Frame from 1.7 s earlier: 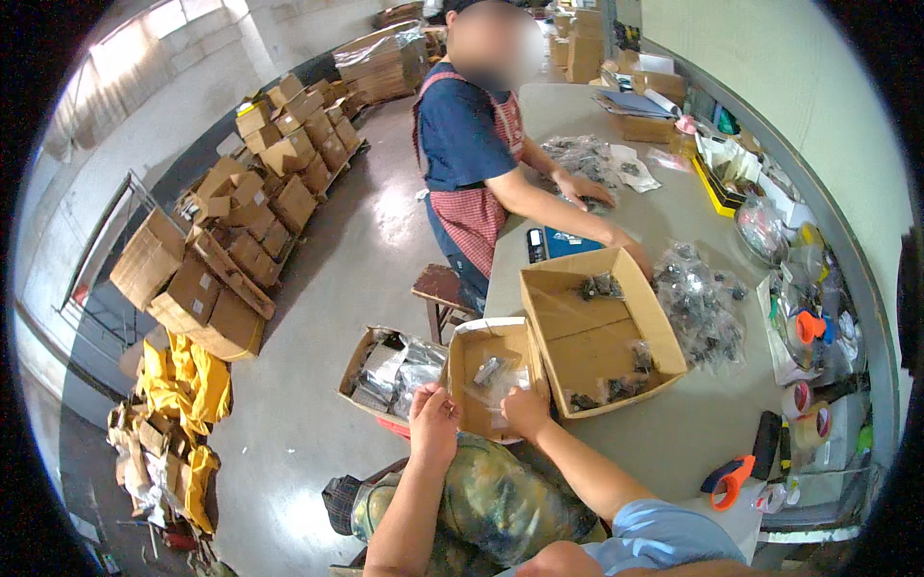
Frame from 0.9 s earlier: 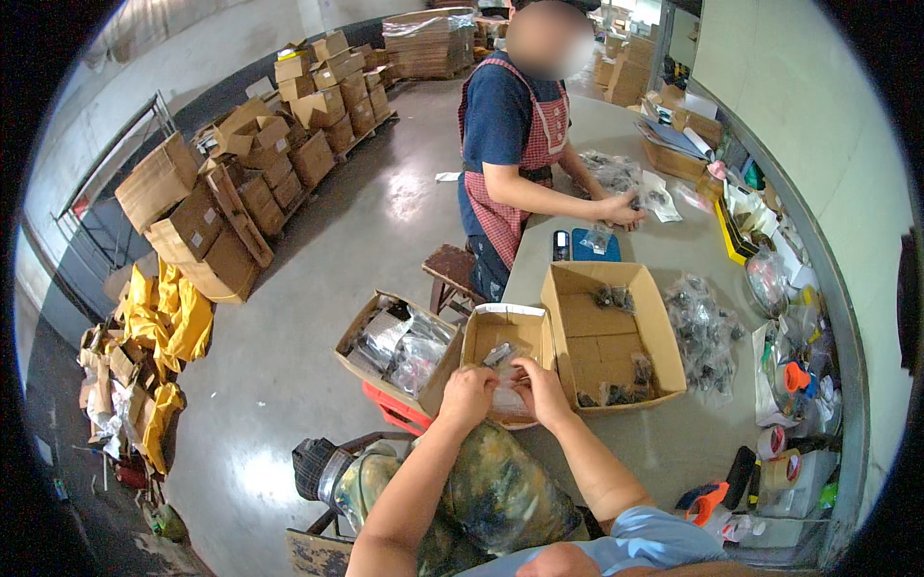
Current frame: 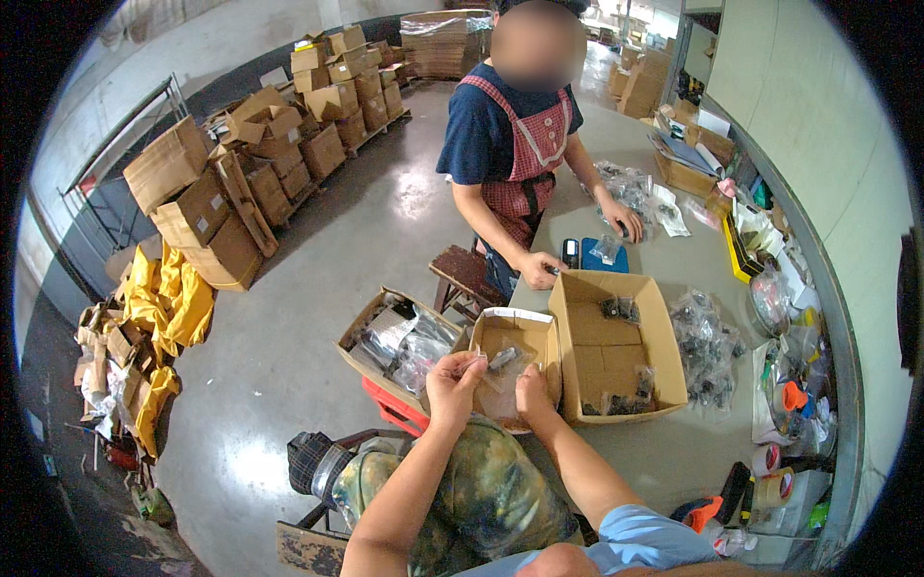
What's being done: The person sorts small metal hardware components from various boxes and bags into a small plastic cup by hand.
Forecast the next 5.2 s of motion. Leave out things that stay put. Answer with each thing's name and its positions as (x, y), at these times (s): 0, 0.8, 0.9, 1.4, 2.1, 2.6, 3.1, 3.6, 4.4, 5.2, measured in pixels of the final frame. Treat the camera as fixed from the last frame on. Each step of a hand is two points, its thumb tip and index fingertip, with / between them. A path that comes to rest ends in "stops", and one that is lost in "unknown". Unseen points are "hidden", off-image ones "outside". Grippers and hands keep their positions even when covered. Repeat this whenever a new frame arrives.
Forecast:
clear zip bag: (498, 379) (512, 390) (514, 395) (520, 395) (516, 387) (513, 390) (521, 406) (521, 428) (514, 447) (542, 414)
small packets of dark hardware: hidden hidden hidden hidden (619, 315) (591, 317) (515, 380) (527, 406) hidden hidden
left hand: (479, 355)/(478, 362) (512, 399)/(515, 365) (516, 403)/(519, 373) (522, 407)/(519, 371) (526, 402)/(522, 366) (535, 413)/(525, 363) (541, 430)/(541, 377) (548, 435)/(557, 374) (534, 436)/(556, 373) (537, 396)/(537, 399)
right hand: (516, 388)/(515, 389) (506, 428)/(510, 409) (510, 430)/(508, 412) (609, 403)/(606, 399) (618, 308)/(617, 308) (594, 322)/(596, 325) (531, 397)/(525, 383) (550, 405)/(542, 396) (536, 437)/(525, 419) (549, 400)/(551, 397)

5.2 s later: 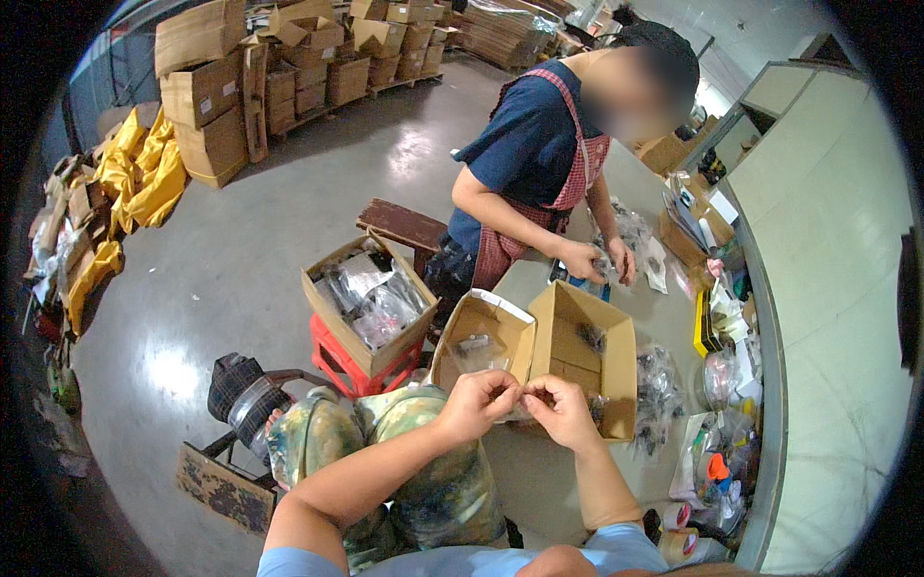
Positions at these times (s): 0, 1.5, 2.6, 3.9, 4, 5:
clear zip bag: hidden (480, 369) (510, 387) (504, 368) (504, 367) (496, 406)
small packets of metal hardware: hidden (593, 407) (593, 407) (577, 429) (584, 401) (540, 438)
left hand: (518, 391)/(514, 394) (469, 339)/(463, 330) (494, 385)/(496, 375) (527, 421)/(526, 388) (513, 419)/(509, 385) (514, 433)/(525, 402)
right hand: (526, 397)/(528, 395) (488, 378)/(496, 366) (523, 391)/(527, 381) (591, 405)/(596, 397) (579, 390)/(587, 371) (553, 438)/(508, 397)

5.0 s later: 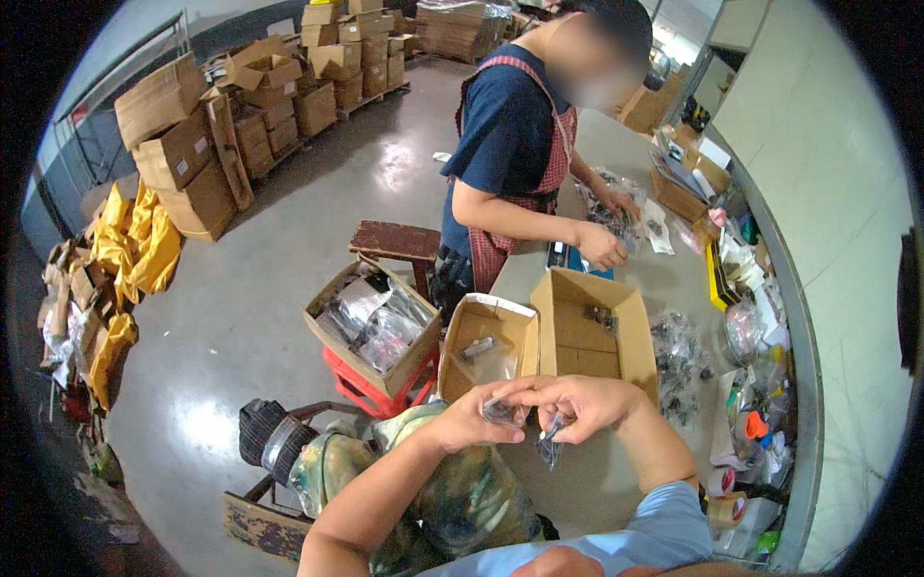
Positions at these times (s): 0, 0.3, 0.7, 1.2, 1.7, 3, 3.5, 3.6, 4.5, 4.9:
clear zip bag: (500, 414) (502, 427) (508, 418) (496, 444) (504, 441) (516, 415) (522, 409) (562, 402) hidden hidden
small packets of metal hardware: (549, 440) (554, 442) (517, 405) (515, 430) hidden hidden hidden hidden hidden hidden
left hand: (522, 439)/(529, 405) (527, 442)/(538, 406) (529, 447)/(544, 397) (518, 435)/(537, 382) (527, 431)/(534, 368) (514, 407)/(512, 408) (499, 385)/(500, 389) (497, 380)/(498, 380) (464, 355)/(461, 347) (466, 379)/(476, 357)
right hand: (561, 439)/(507, 405) (562, 438)/(512, 417) (524, 407)/(519, 385) (523, 433)/(497, 409) (517, 434)/(517, 423) (525, 416)/(530, 411) (554, 415)/(560, 413) (592, 397)/(597, 397) (489, 389)/(492, 391) (489, 373)/(491, 372)

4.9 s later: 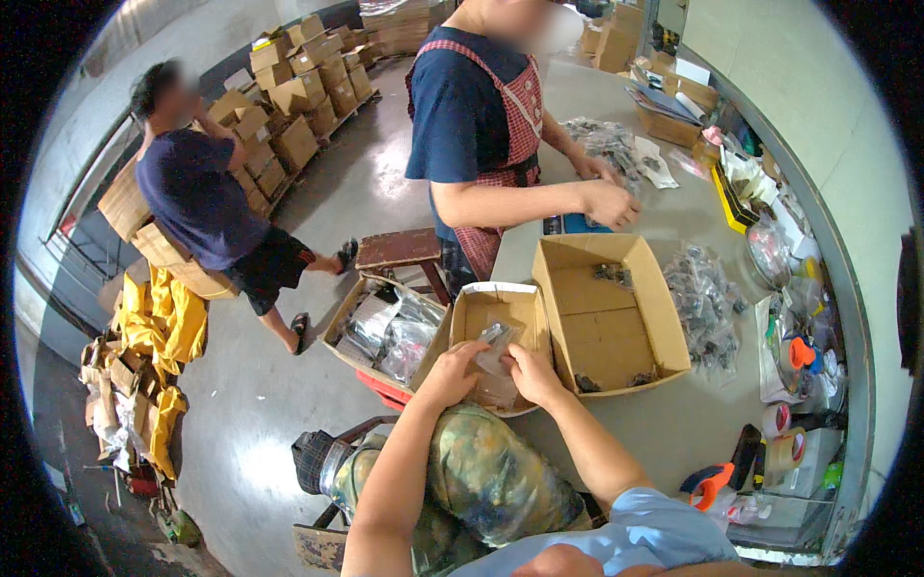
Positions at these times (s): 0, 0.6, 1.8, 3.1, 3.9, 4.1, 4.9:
clear zip bag: (492, 361) (491, 360) (501, 391) (486, 384) (512, 397) stops
small packets of dark metal parts: (586, 384) (586, 384) (586, 384) (586, 384) (595, 364) (603, 305) (582, 326)
left hand: (481, 371)/(487, 348) (469, 345)/(475, 341) (500, 385)/(495, 378) (516, 417)/(520, 383) (516, 411)/(520, 378) (521, 407)/(525, 375) (528, 419)/(528, 380)
right hand: (507, 359)/(508, 357) (499, 368)/(506, 347) (519, 391)/(517, 378) (504, 451)/(507, 427) (589, 360)/(590, 345) (600, 300)/(609, 280) (579, 340)/(573, 328)

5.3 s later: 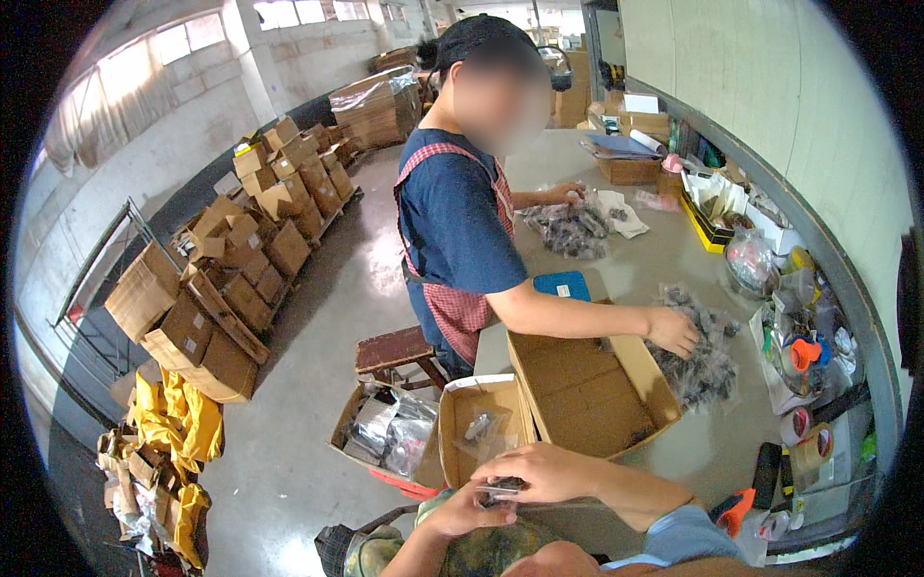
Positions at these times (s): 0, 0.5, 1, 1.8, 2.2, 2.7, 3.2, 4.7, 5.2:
clear zip bag: (494, 496) (481, 508) (490, 530) (501, 487) (502, 487) (508, 491) (515, 491) stops
small packets of dark metal parts: (504, 486) (476, 497) hidden hidden hidden hidden hidden hidden hidden
left hand: (514, 519)/(515, 484) (491, 521)/(506, 485) (497, 510)/(508, 460) (498, 477)/(498, 475) (498, 480)/(496, 479) (488, 476)/(492, 479) (506, 485)/(511, 483) (506, 490)/(509, 487) (500, 486)/(503, 485)
right hand: (502, 498)/(484, 480) (481, 496)/(477, 488) (497, 514)/(491, 502) (514, 489)/(518, 483) (508, 486)/(513, 475) (528, 493)/(535, 489) (533, 482)/(537, 479) (521, 494)/(525, 484) (538, 489)/(545, 485)

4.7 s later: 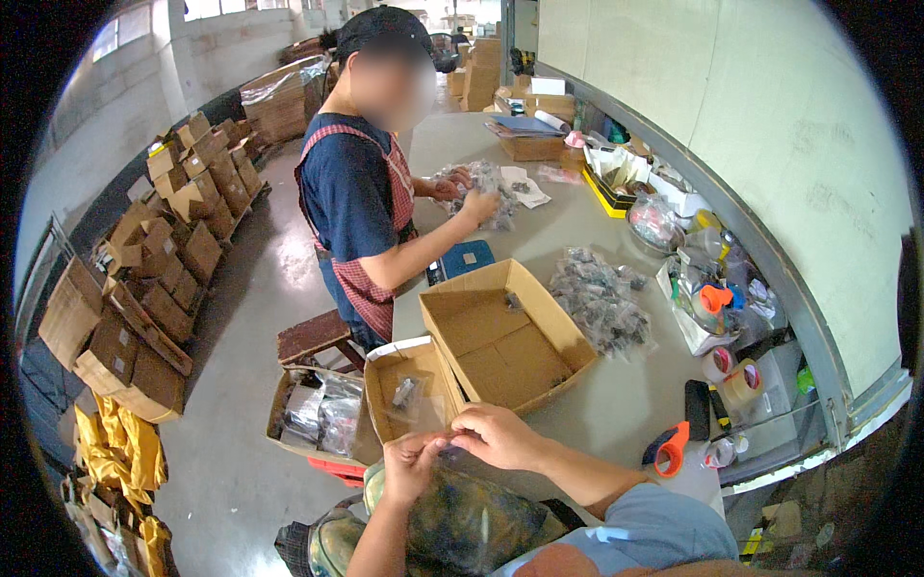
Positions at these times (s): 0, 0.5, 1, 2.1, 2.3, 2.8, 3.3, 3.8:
clear zip bag: (449, 447) (452, 444) (510, 422) hidden hidden hidden hidden hidden
clear zip bag: hidden hidden hidden (432, 428) (444, 431) (429, 417) (409, 423) (416, 428)
small packets of metal fittings: (513, 301) (513, 301) (513, 301) (513, 301) (513, 301) (513, 301) (513, 307) (471, 372)
left hand: (443, 440)/(445, 437) (437, 437)/(439, 436) (440, 442)/(440, 438) (418, 433)/(416, 407) (425, 433)/(425, 422) (417, 427)/(420, 420) (420, 425)/(417, 424) (426, 425)/(416, 426)
right hand: (458, 440)/(460, 430) (473, 432)/(479, 427) (537, 390)/(539, 390) (437, 424)/(433, 424) (453, 403)/(453, 403) (553, 369)/(552, 362) (514, 312)/(512, 289) (465, 358)/(468, 358)

